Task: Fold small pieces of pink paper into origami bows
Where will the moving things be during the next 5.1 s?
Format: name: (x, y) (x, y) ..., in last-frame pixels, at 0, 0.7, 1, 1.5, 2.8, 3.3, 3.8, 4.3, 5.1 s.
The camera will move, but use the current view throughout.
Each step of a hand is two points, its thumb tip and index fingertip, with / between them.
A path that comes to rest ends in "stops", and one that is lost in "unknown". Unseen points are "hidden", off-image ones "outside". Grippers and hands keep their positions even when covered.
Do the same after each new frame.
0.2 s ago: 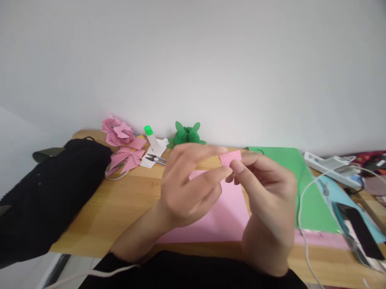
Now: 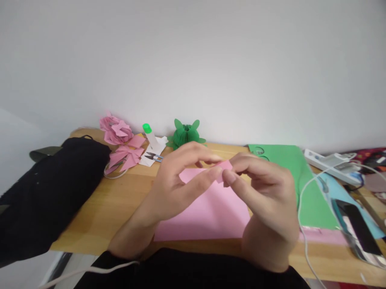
small piece of pink paper: (224, 169) (217, 164) (218, 163) (219, 163) (225, 160) (230, 163) (231, 165) (226, 165) (225, 169)
left hand: (219, 170)/(230, 168) (221, 167)/(224, 168) (219, 166)/(222, 168) (220, 166)/(226, 171) (225, 165)/(226, 164) (224, 169)/(237, 166) (219, 173)/(233, 173) (220, 172)/(235, 174) (230, 174)/(235, 169)
right hand: (223, 172)/(226, 185) (223, 167)/(222, 164) (225, 167)/(219, 163) (226, 167)/(216, 165) (223, 165)/(227, 162) (223, 169)/(224, 169) (224, 170)/(225, 172) (224, 169)/(226, 174) (222, 174)/(219, 173)

